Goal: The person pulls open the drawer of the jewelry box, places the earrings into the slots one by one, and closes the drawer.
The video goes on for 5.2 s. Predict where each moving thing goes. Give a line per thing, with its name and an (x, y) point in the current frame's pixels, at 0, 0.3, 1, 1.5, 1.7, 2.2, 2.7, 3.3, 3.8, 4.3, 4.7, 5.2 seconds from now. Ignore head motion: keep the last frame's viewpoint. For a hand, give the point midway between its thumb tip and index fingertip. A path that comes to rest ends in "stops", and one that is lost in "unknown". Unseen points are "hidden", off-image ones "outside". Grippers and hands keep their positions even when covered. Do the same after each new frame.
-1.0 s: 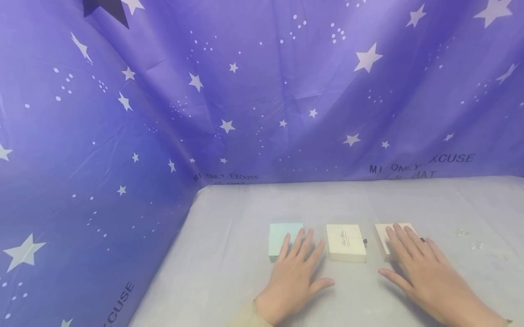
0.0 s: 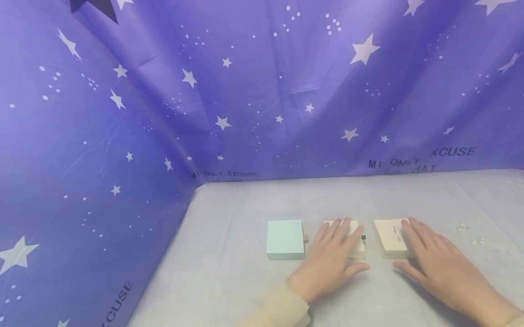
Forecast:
cream jewelry box with sliding drawer: (396, 237) (396, 237) (396, 237) (397, 237) (398, 236) (398, 236) (398, 234) (391, 239) (378, 249) (366, 260) (362, 268) (362, 285)
left hand: (374, 246) (385, 244) (397, 240) (396, 243) (398, 244) (400, 240) (401, 239) (391, 248) (377, 254) (366, 266) (361, 274) (361, 291)
right hand: (406, 242) (412, 241) (416, 243) (417, 240) (418, 241) (417, 240) (418, 239) (411, 246) (397, 256) (387, 268) (383, 275) (382, 293)

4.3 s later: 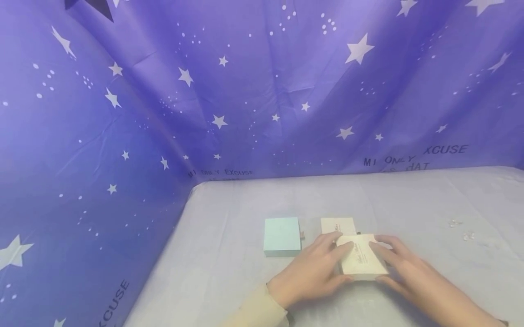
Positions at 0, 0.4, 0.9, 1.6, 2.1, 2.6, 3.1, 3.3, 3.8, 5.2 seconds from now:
cream jewelry box with sliding drawer: (361, 256) (357, 264) (357, 281) (357, 284) (358, 284) (359, 284) (359, 283) (360, 284) (364, 283) hidden
left hand: (361, 262) (356, 270) (356, 287) (354, 293) (372, 289) stops
right hand: (382, 263) (377, 271) (376, 288) (389, 284) (381, 289) (383, 287) (388, 288) (393, 288) (399, 286) (423, 264)

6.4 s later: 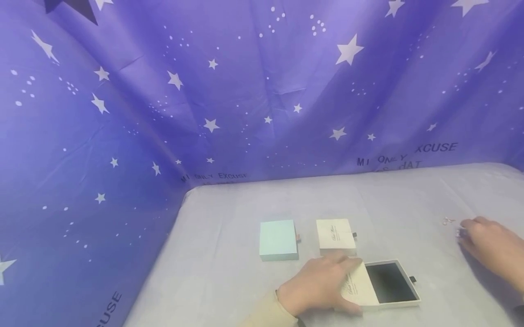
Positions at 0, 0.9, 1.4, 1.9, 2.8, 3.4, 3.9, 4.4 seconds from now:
small silver earring: hidden hidden hidden (467, 231) (460, 226) (443, 228) (427, 239) (413, 251)

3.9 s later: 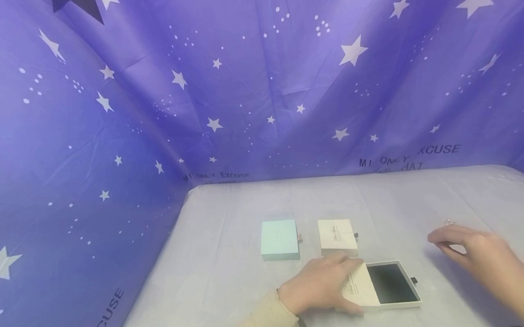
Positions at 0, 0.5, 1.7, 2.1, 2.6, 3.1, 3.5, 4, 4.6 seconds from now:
small silver earring: (429, 240) (415, 252) (399, 268) (397, 276) (391, 281) stops
right hand: (445, 245) (430, 258) (413, 279) (410, 284) (399, 287) (406, 290) (406, 283) (417, 265) (434, 249)

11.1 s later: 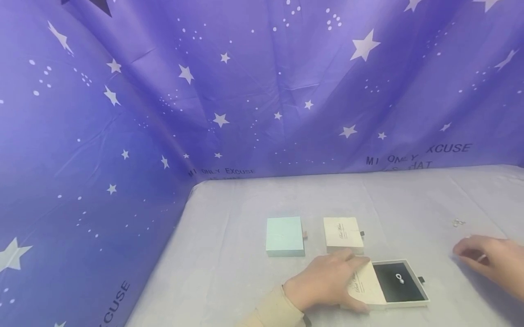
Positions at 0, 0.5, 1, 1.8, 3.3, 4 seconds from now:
small silver earring: (454, 253) (456, 258) (466, 248) (469, 237) (463, 234) (457, 230)
right hand: (468, 258) (472, 263) (481, 251) (489, 243) (476, 236) (469, 236)

